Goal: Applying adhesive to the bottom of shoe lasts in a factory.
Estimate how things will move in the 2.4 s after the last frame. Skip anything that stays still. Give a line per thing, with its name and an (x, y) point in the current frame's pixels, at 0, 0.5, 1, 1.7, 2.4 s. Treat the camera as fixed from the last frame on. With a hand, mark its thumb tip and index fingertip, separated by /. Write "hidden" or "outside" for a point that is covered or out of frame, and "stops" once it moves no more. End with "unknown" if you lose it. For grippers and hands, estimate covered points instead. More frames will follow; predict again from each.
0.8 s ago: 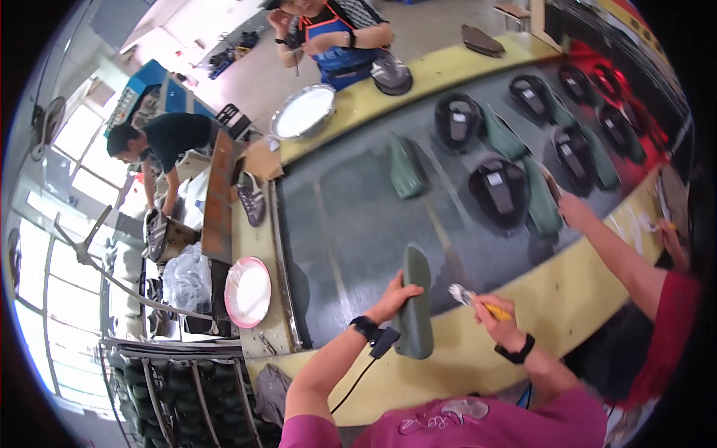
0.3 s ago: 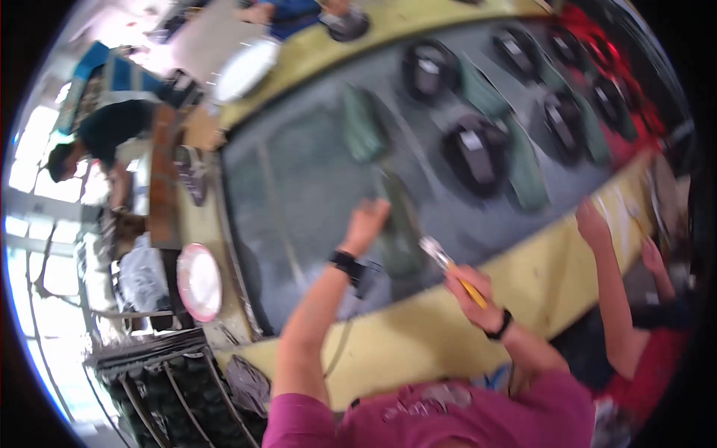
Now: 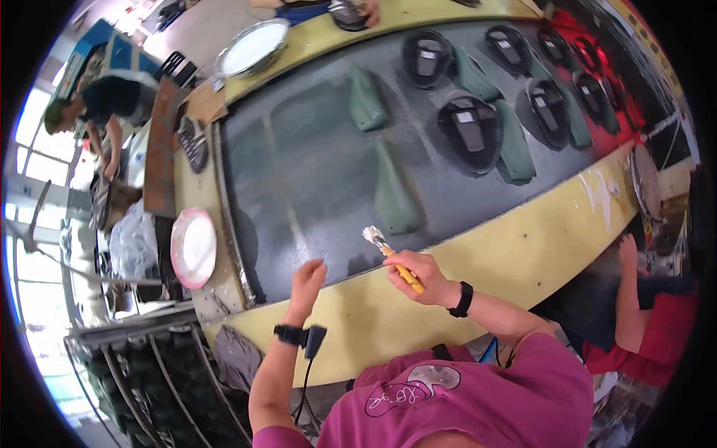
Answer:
yellow-handled glue brush: (393, 259) (205, 317) (180, 325) (180, 325) hidden
left hand: (325, 266)/(324, 261) (285, 379)/(278, 369) (265, 342)/(240, 332) (150, 429)/(132, 424) (130, 412)/(112, 402)
right hand: (393, 273)/(389, 264) (247, 292)/(233, 288) (254, 333)/(233, 322) (144, 394)/(126, 389) (118, 401)/(115, 391)

